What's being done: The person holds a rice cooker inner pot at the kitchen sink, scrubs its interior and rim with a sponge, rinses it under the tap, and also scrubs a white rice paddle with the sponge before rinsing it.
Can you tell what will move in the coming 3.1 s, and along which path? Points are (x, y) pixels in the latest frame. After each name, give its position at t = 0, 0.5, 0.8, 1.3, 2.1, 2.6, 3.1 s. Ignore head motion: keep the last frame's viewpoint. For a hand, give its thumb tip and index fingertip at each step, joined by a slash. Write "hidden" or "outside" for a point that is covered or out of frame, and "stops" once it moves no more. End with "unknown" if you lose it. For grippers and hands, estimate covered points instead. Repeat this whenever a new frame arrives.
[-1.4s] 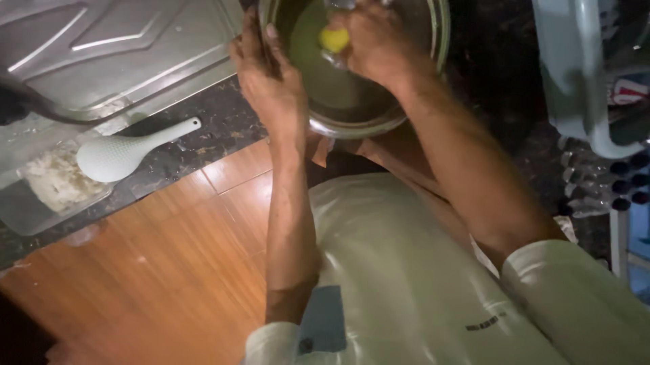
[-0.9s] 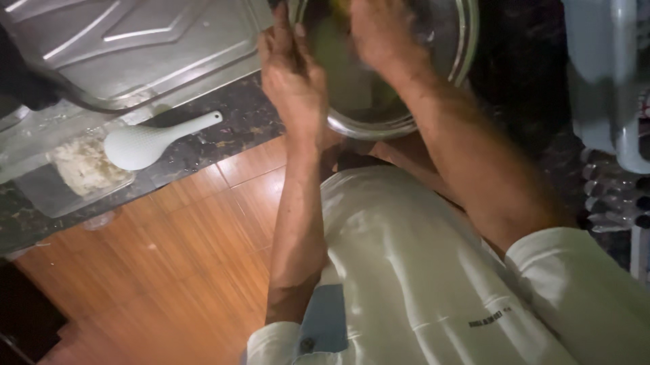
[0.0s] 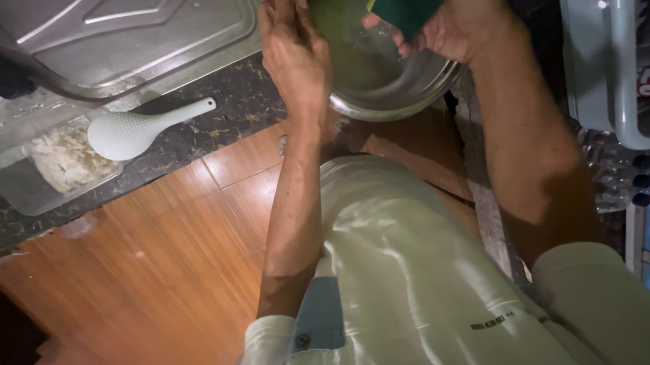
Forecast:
yellow and green sponge: (402, 14) (402, 2) (398, 8) (392, 18) (350, 1) outside (375, 65)
metal rice cooker inner pot: (384, 35) (389, 33) (387, 34) (389, 32) (391, 21) (387, 20) (380, 25)
right hand: outside/(387, 2) outside/(407, 11) outside/(412, 12) (402, 46)/(402, 19) (343, 70)/(319, 40) outside (375, 63)/(366, 45)

